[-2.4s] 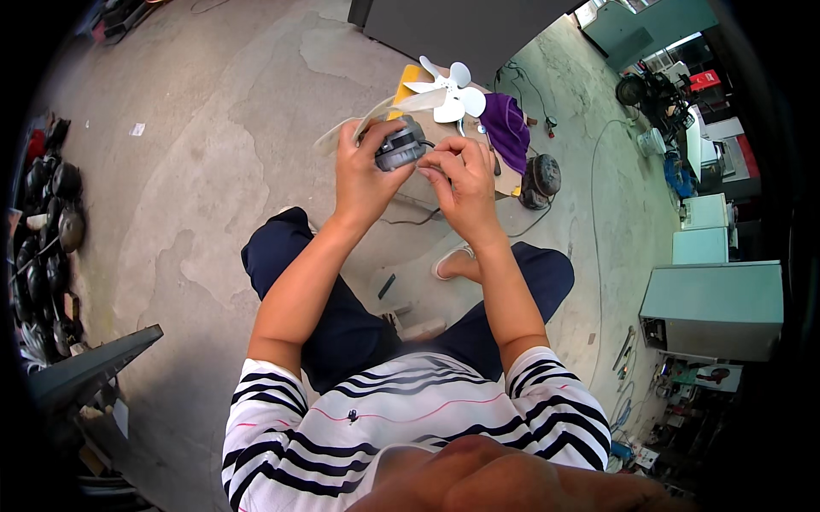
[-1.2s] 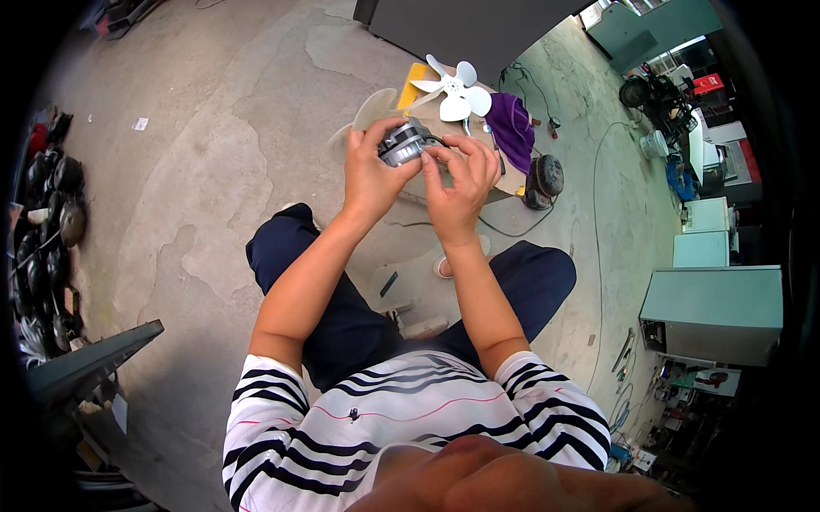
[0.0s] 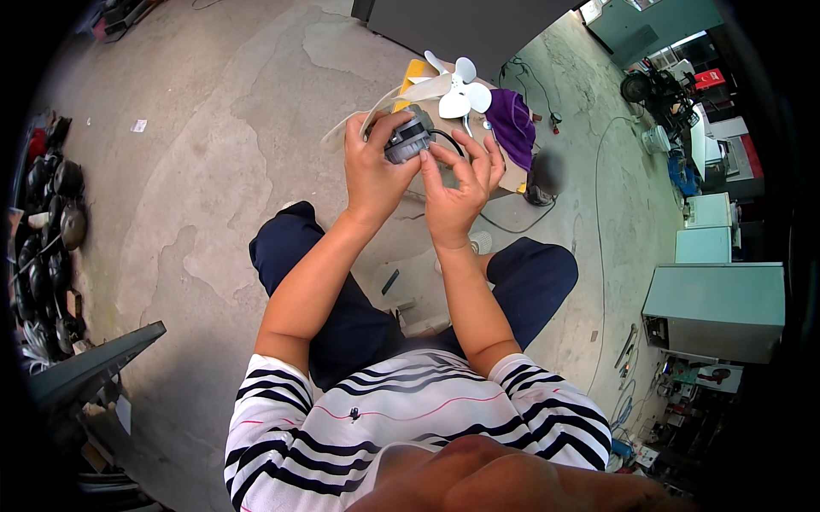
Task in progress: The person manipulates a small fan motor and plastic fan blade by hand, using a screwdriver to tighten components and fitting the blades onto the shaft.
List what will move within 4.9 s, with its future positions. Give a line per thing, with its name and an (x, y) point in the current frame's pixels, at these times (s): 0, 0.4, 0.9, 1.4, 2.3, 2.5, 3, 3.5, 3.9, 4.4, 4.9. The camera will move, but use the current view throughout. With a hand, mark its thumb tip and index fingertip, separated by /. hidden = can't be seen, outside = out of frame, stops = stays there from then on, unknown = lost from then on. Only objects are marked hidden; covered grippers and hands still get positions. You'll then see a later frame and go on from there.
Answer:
right hand: (422, 158)/(429, 150) (424, 158)/(429, 150) (423, 158)/(429, 150) (420, 156)/(428, 148) (422, 159)/(432, 156) (425, 157)/(435, 154) (418, 164)/(431, 147) (410, 171)/(429, 142) (410, 178)/(431, 144) (414, 179)/(429, 146) (408, 190)/(418, 159)

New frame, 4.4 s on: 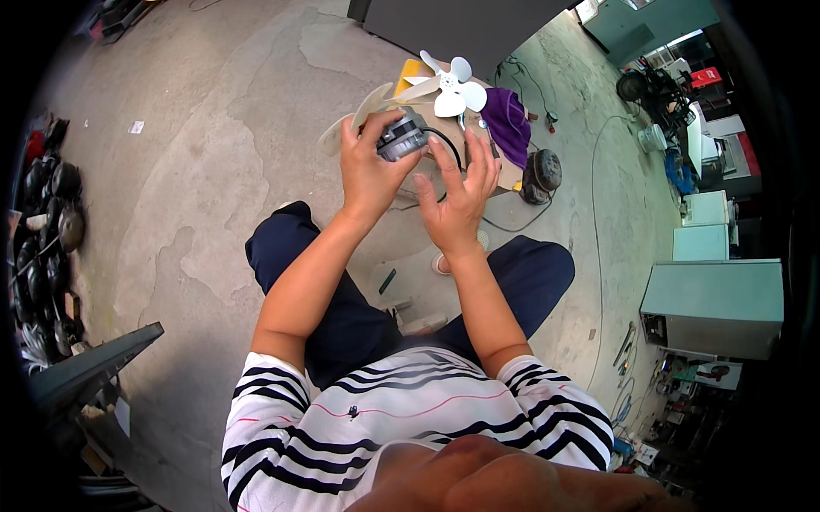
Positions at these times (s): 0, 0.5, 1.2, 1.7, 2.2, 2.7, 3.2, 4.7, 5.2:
small metal fan motor with beige blade and black cord: (400, 134) (405, 137) (404, 138) (405, 139) (404, 139) (402, 141) (402, 140) (403, 149) (411, 156)
small black-handled screwdriver: (493, 147) (493, 147) (493, 147) (493, 147) (493, 147) (493, 147) (493, 147) (493, 155) (498, 164)
left hand: (420, 151)/(399, 114) (419, 151)/(407, 117) (422, 153)/(407, 118) (422, 154)/(407, 119) (422, 154)/(407, 120) (423, 155)/(407, 120) (420, 154)/(405, 120) (417, 173)/(396, 128) (424, 187)/(407, 160)
right hand: (410, 177)/(424, 144) (404, 187)/(414, 157) (414, 173)/(429, 143) (412, 175)/(427, 145) (409, 178)/(422, 149) (409, 176)/(425, 144) (406, 176)/(420, 146) (491, 163)/(501, 160) (490, 164)/(501, 160)

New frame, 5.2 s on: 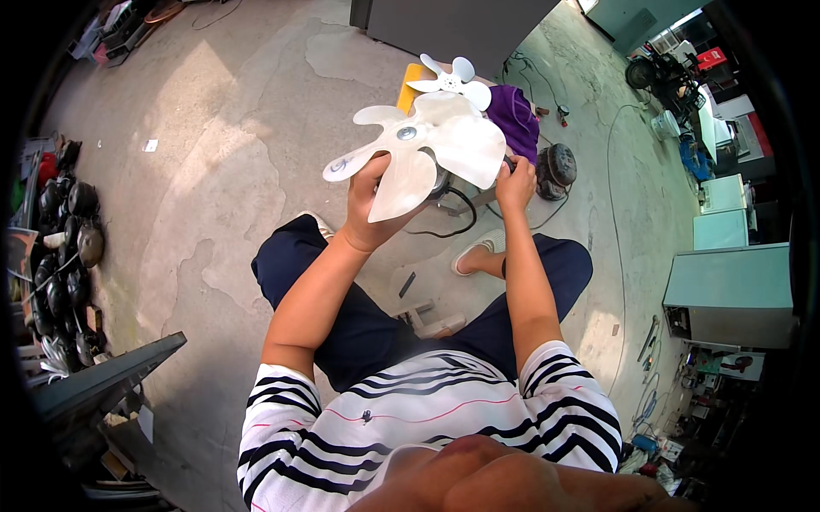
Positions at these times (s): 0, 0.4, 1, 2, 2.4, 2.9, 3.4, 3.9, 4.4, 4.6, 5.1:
small metal fan motor with beige blade and black cord: (416, 160) (407, 154) (381, 134) (441, 129) (471, 130) (499, 156) (517, 181) (485, 184) (454, 206) (442, 213) (436, 217)
ratchet wrench with black handle: (472, 139) (472, 139) (473, 129) (534, 154) (547, 175) (555, 195) (555, 218) (548, 227) (568, 211) (595, 239) (538, 293)
left hand: (433, 190)/(411, 165) (423, 178)/(387, 146) (403, 153)/(368, 118) (442, 152)/(422, 103) (488, 145)/(447, 109) (503, 175)/(490, 131) (510, 206)/(522, 161) (481, 213)/(477, 168) (467, 216)/(421, 179) (452, 218)/(407, 186) (451, 225)/(419, 190)
right hand: (501, 163)/(512, 158) (501, 163)/(512, 156) (468, 133)/(478, 124) (513, 126)/(501, 145) (503, 144)/(479, 152) (509, 151)/(491, 156) (507, 166)/(490, 169) (500, 171)/(480, 175) (536, 175)/(531, 166) (546, 213)/(539, 195) (488, 269)/(484, 231)

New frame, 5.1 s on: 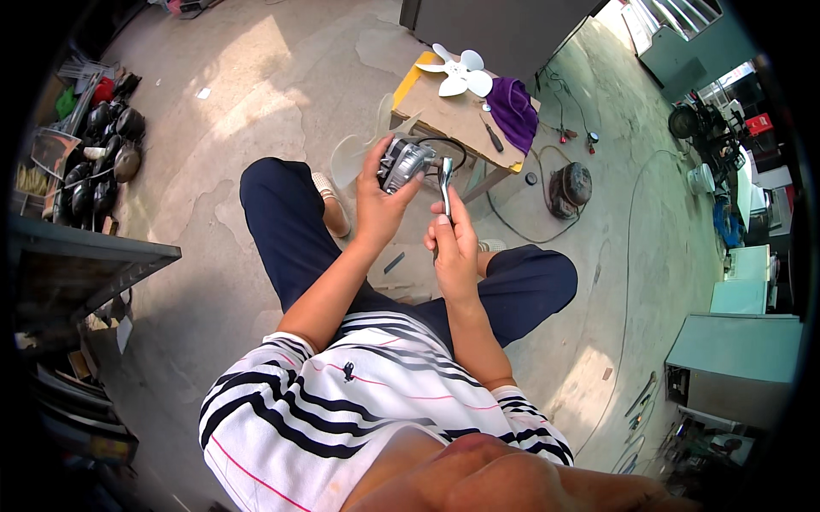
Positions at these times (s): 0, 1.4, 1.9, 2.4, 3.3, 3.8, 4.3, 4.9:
small metal fan motor with beige blade and black cord: (402, 164) (400, 178) (406, 190) (410, 191) (412, 197) (399, 191) stops
ratchet wrench with black handle: (446, 201) (436, 221) (481, 197) (486, 200) (459, 163) (459, 148) (466, 151) (508, 172)
left hand: (416, 175)/(389, 137) (409, 202)/(405, 160) (416, 212)/(412, 171) (421, 211)/(417, 170) (428, 208)/(411, 173) (415, 198)/(395, 168) (408, 193)/(385, 162) (414, 196)/(394, 164)
right hand: (439, 217)/(445, 185) (420, 228)/(423, 204) (472, 190)/(463, 200) (477, 193)/(469, 199) (433, 196)/(449, 173) (459, 189)/(475, 172) (467, 190)/(474, 183) (464, 195)/(468, 173)

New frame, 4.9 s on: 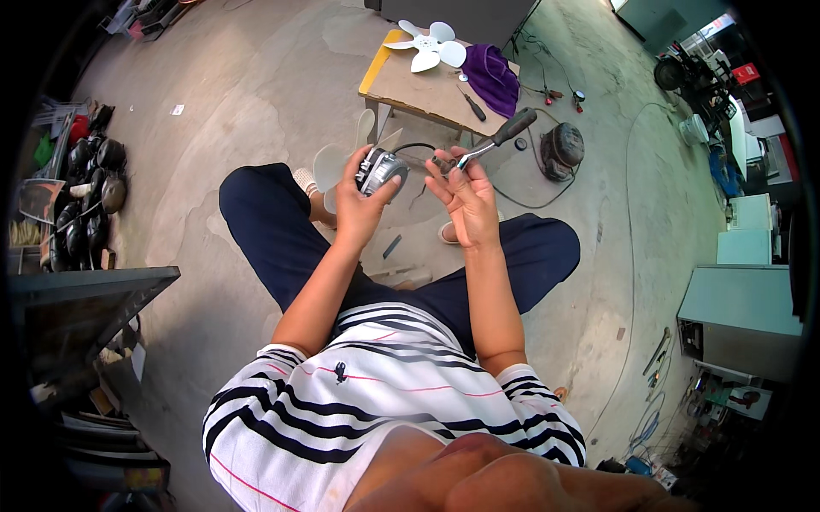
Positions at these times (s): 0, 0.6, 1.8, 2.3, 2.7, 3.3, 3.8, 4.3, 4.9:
small metal fan motor with beige blade and black cord: (381, 173) (386, 173) (391, 178) (393, 177) (390, 179) (388, 185) (364, 165) (408, 177) (440, 161)
ratchet wrench with black handle: (492, 141) (451, 182) (463, 158) (406, 219) (448, 181) (457, 169) (450, 197) (438, 200) (471, 197)
left hand: (398, 179)/(373, 149) (401, 186)/(382, 146) (402, 193)/(388, 152) (406, 191)/(388, 153) (403, 192)/(386, 153) (398, 201)/(389, 162) (371, 166)/(337, 137) (419, 212)/(385, 142) (415, 202)/(389, 156)
right hand: (449, 170)/(450, 147) (414, 187)/(420, 165) (423, 185)/(429, 172) (420, 193)/(421, 180) (415, 188)/(426, 175) (427, 184)/(420, 186) (436, 184)/(430, 172) (406, 210)/(405, 189) (425, 194)/(453, 150)

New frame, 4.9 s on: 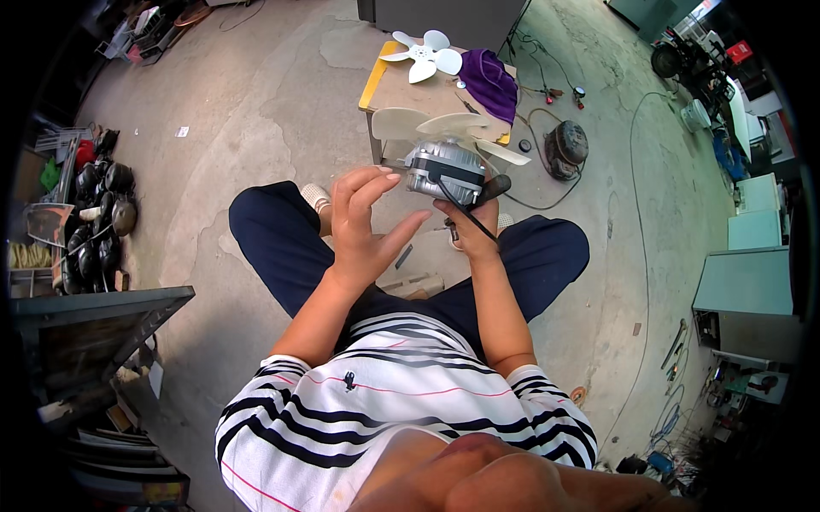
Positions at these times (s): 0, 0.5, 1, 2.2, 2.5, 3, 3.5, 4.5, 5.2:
small metal fan motor with beige blade and black cord: (445, 170) (427, 184) (416, 193) (390, 178) (391, 179) (389, 180) (389, 179) (395, 182) (391, 177)
ratchet wrench with black handle: (477, 205) (468, 193) (456, 193) (485, 182) (473, 190) (438, 208) (427, 197) (412, 227) (452, 185)
left hand: (421, 214)/(392, 171) (418, 214)/(417, 155) (421, 220)/(405, 163) (401, 192)/(378, 153) (405, 194)/(381, 158) (401, 192)/(380, 157) (399, 193)/(379, 155) (407, 198)/(386, 158) (404, 193)/(379, 153)
right hand: (431, 204)/(456, 159) (432, 208)/(448, 158) (428, 213)/(433, 164) (456, 187)/(451, 182) (443, 198)/(444, 187) (423, 197)/(431, 182) (420, 192)/(422, 178) (422, 202)/(419, 192) (449, 178)/(440, 179)

